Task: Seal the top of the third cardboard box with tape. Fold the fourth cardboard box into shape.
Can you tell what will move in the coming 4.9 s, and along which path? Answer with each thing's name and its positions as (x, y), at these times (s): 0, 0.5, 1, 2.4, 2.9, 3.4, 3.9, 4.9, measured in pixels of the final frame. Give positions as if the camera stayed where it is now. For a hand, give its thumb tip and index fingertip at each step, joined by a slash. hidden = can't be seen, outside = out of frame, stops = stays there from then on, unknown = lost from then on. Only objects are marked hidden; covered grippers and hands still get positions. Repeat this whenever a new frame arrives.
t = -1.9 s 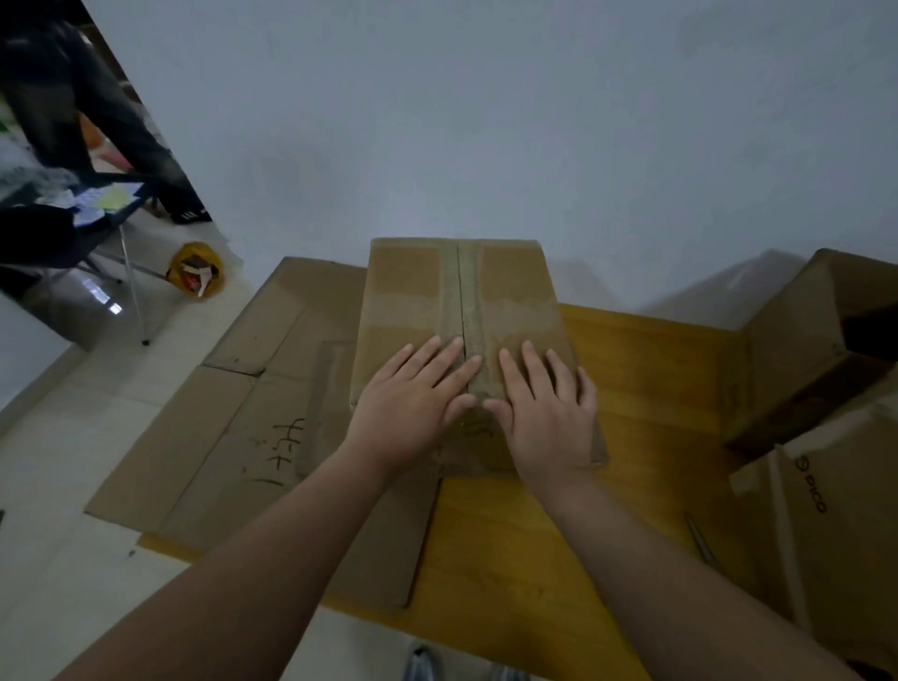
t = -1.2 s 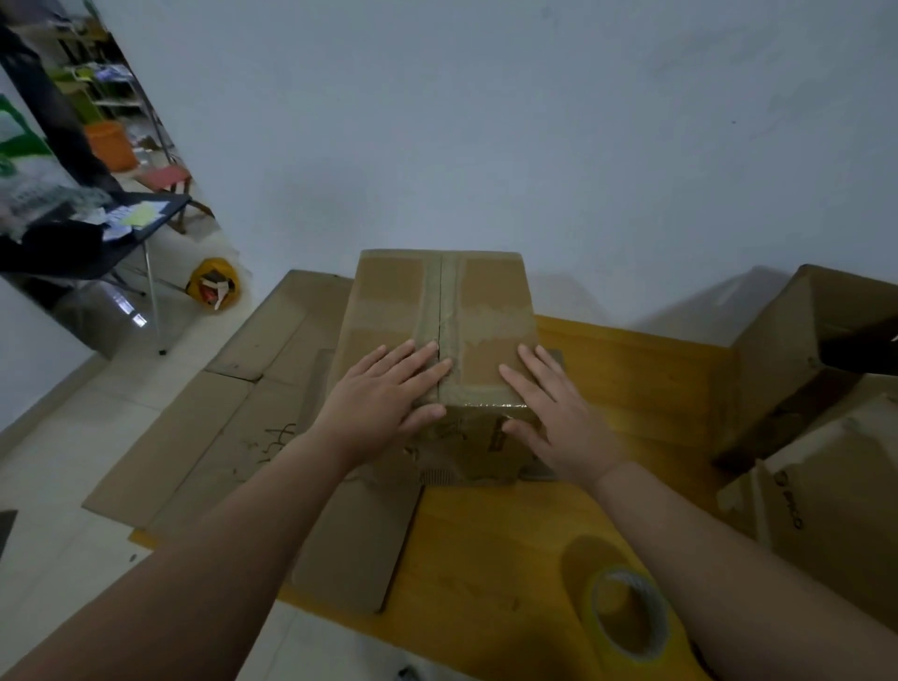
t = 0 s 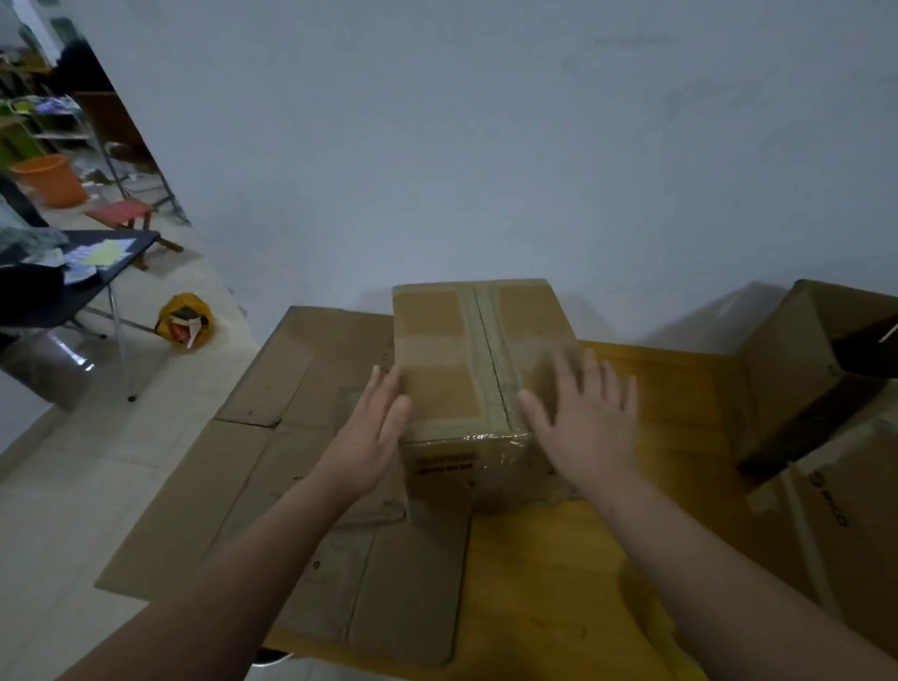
small cardboard box with black printed marks: (484, 390) (505, 395) (479, 389) (668, 391) (698, 363) stops
cardboard box with handwritten numbers: (288, 484) (288, 484) (288, 484) (288, 484) (288, 484) (288, 484) (315, 456) (312, 472)
left hand: (413, 397)/(402, 361) (435, 360)/(419, 344) (365, 222)/(350, 256) (627, 343)/(626, 297) (597, 365)/(592, 326) (353, 492)/(352, 465) (212, 564)/(224, 531) (142, 555)/(146, 546)
right hand: (525, 385)/(555, 351) (539, 355)/(596, 361) (583, 270)/(591, 306) (787, 373)/(802, 335) (693, 373)/(680, 341) (430, 461)/(419, 430) (279, 585)/(305, 531) (262, 611)/(311, 573)

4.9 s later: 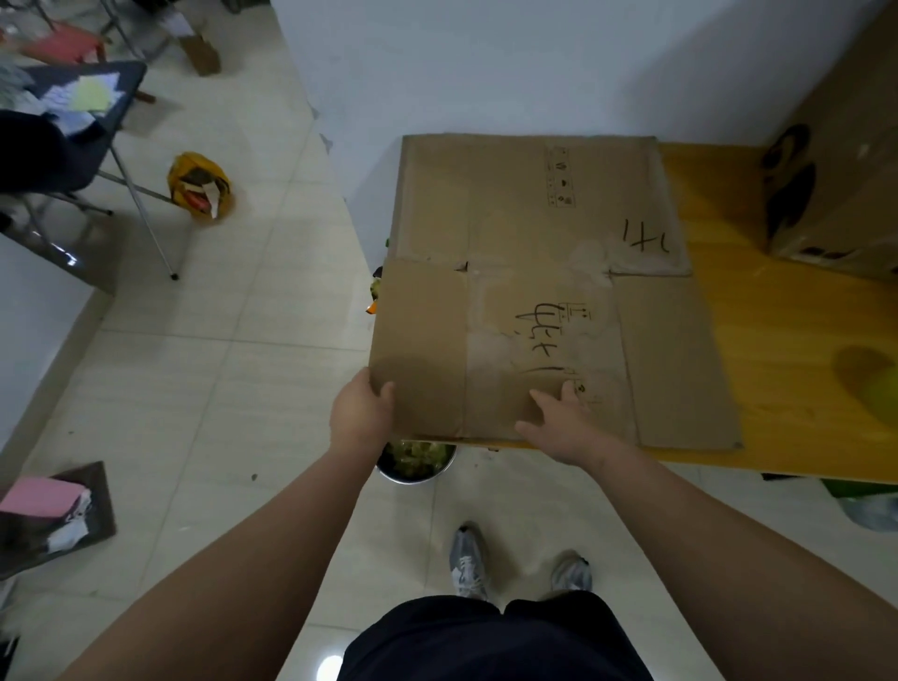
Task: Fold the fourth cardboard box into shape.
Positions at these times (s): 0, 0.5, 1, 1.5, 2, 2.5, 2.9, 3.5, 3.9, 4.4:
cardboard box with handwritten numbers: (540, 288) (591, 260) (671, 61) (657, 205) (632, 275) (617, 289) (646, 278) (646, 278) (649, 288) (658, 265)
left hand: (387, 379)/(375, 375) (475, 266)/(482, 298) (511, 138)/(561, 74) (699, 272)/(739, 199) (552, 381)/(625, 336) (517, 352)/(585, 320) (499, 343)/(533, 311) (650, 268)/(609, 175) (761, 341)/(716, 293) (785, 251)/(806, 172)
right hand: (515, 419)/(536, 388) (446, 197)/(466, 223) unknown

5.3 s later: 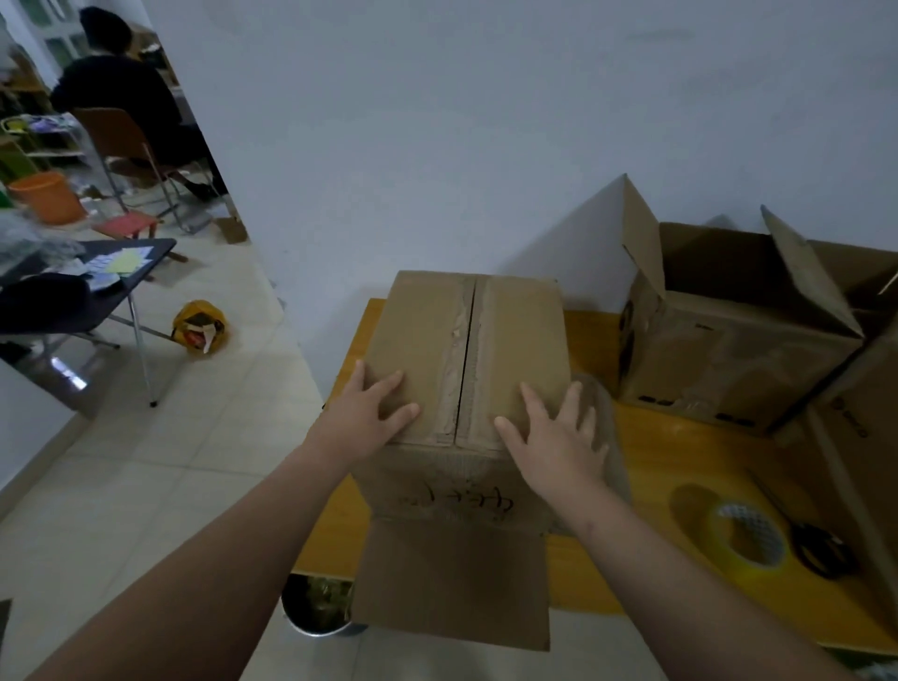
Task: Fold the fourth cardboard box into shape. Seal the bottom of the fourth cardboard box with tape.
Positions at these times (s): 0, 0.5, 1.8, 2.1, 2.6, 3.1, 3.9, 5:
cardboard box with handwritten numbers: (466, 414) (432, 403) (452, 410) (456, 415) (472, 422) (467, 417) (488, 418) (488, 418)
yellow tape roll: (744, 539) (744, 539) (751, 533) (703, 474) (524, 346) (440, 362) (390, 355) (436, 322)
left hand: (414, 402)/(398, 368) (322, 436)/(368, 390) (634, 440)/(606, 386) (611, 437)/(599, 407) (454, 398)/(413, 344) (397, 386)/(390, 345) (412, 344)/(408, 315) (309, 322)/(314, 335)
right hand: (500, 412)/(523, 382) (495, 369)/(523, 337) (673, 538)/(687, 544) (686, 494)/(672, 476) (535, 384)/(508, 362) (455, 358)/(480, 368) (396, 358)/(435, 274) (421, 292)/(428, 303)

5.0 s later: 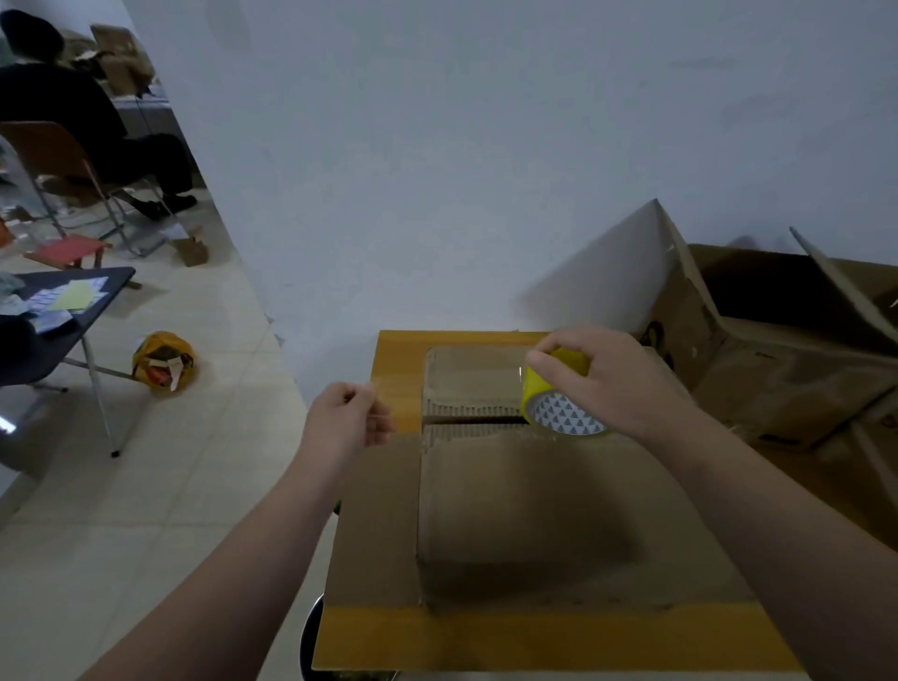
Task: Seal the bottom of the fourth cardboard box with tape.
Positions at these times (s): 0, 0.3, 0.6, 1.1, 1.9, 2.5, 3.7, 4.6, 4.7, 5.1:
cardboard box with handwritten numbers: (568, 470) (568, 470) (568, 470) (568, 470) (528, 452) (532, 455) (527, 461) (536, 464) stops
yellow tape roll: (564, 393) (544, 411) (541, 413) (539, 415) (516, 390) (512, 371) (560, 401) (617, 413) stops
left hand: (369, 384)/(377, 400) (363, 421)/(373, 439) (380, 437)/(388, 445) (414, 449)/(384, 446) (456, 408)/(419, 356) (473, 422)/(444, 360) (524, 429)/(477, 377) (587, 437)/(539, 383) (636, 459)/(594, 401) (619, 452)/(569, 394)
right hand: (528, 354)/(533, 365) (502, 377)/(497, 387) (499, 378)/(496, 391) (497, 378)/(494, 389) (508, 379)/(513, 333) (501, 311)/(526, 351) (571, 361)/(602, 373) (643, 366)/(653, 373) stops

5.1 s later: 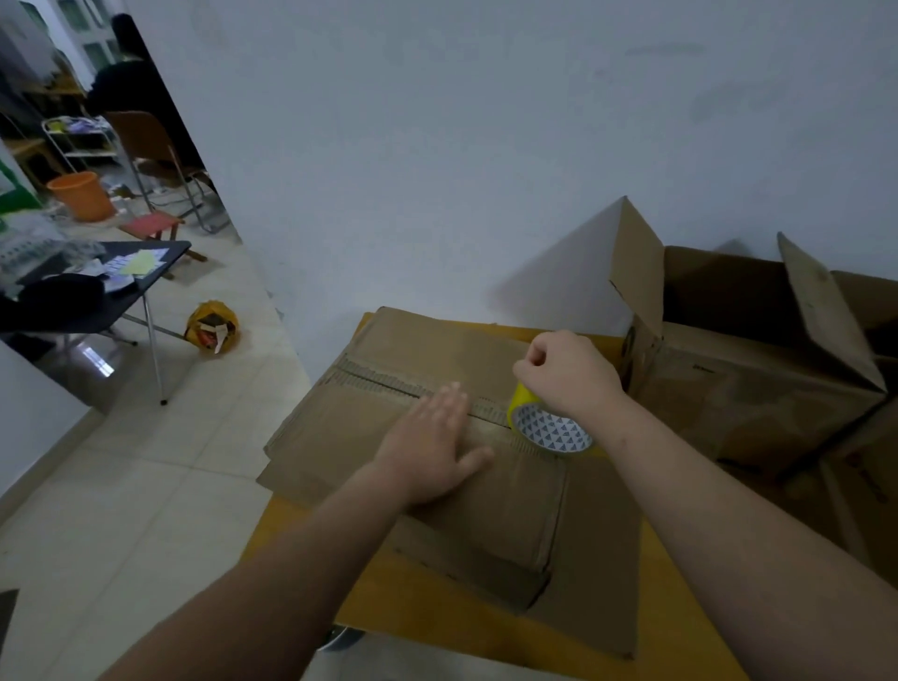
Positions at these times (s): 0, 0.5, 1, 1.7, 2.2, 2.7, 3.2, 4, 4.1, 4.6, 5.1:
cardboard box with handwritten numbers: (438, 447) (434, 446) (452, 447) (453, 448) (433, 450) (455, 418) (451, 417) (458, 418) stops
yellow tape roll: (550, 414) (537, 384) (597, 466) (564, 498) (441, 516) (441, 516) (444, 503) (441, 543) (435, 538) (434, 538) (433, 531)
left hand: (490, 443)/(465, 383) (516, 461)/(483, 384) (554, 466)/(526, 399) (534, 518)/(543, 428) (408, 518)/(358, 441) (388, 449)/(379, 397) (416, 486)/(416, 506) (411, 529)/(417, 534) (411, 516)/(413, 529) (414, 521)/(415, 537) (419, 512)/(417, 527)
right hand: (518, 360)/(526, 376) (516, 336)/(581, 364) (570, 421)/(599, 453) (576, 458)/(577, 496) (532, 461)/(531, 418) (525, 460)/(528, 439) (429, 444)/(427, 406) (427, 454)/(456, 429) (427, 454)/(456, 427) (422, 466)/(452, 421) (416, 459)/(431, 403)

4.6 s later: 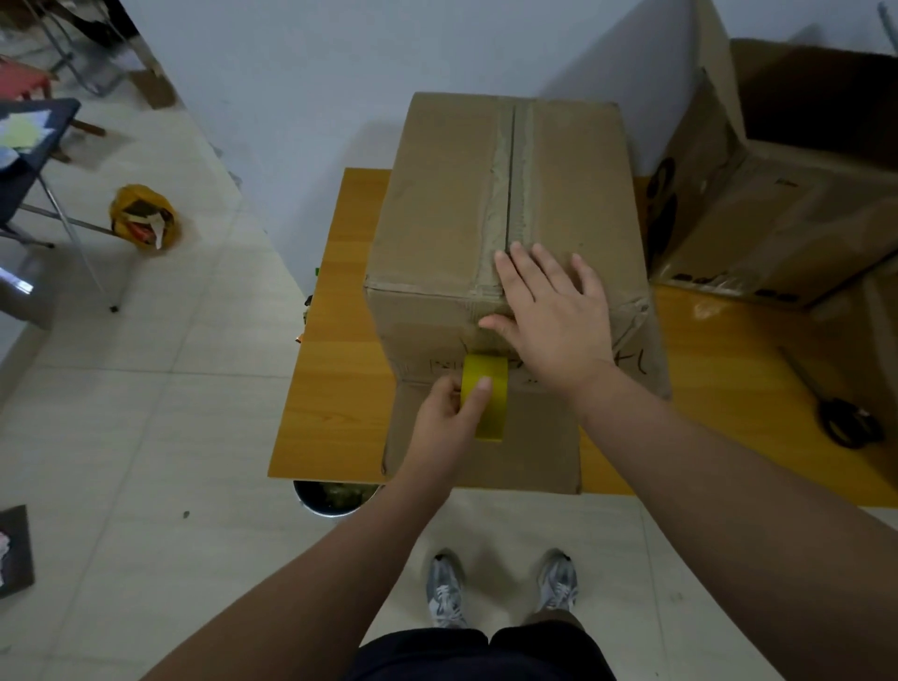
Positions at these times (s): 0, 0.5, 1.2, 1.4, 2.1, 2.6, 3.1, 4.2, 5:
yellow tape roll: (484, 396) (488, 389) (485, 392) (484, 394) (484, 394) (484, 392) (489, 412) (471, 415) (550, 454)
black-handled scissors: (833, 407) (833, 407) (833, 407) (833, 407) (760, 416) (663, 402) (597, 382) (553, 379) (696, 445)
left hand: (486, 376)/(484, 393) (487, 366)/(484, 383) (557, 344)/(553, 327) (685, 351)/(677, 336) (736, 404)/(721, 391) (502, 385)/(461, 368) (488, 360)/(486, 359) (474, 353)/(471, 358) (564, 401)/(555, 408)
right hand: (486, 317)/(510, 266) (481, 310)/(489, 244) (605, 318)/(575, 295) (760, 347)/(735, 321) (768, 433)/(758, 395) (666, 460)/(635, 394) (589, 401)/(581, 398) (543, 402)/(545, 397) (684, 449)/(680, 434)

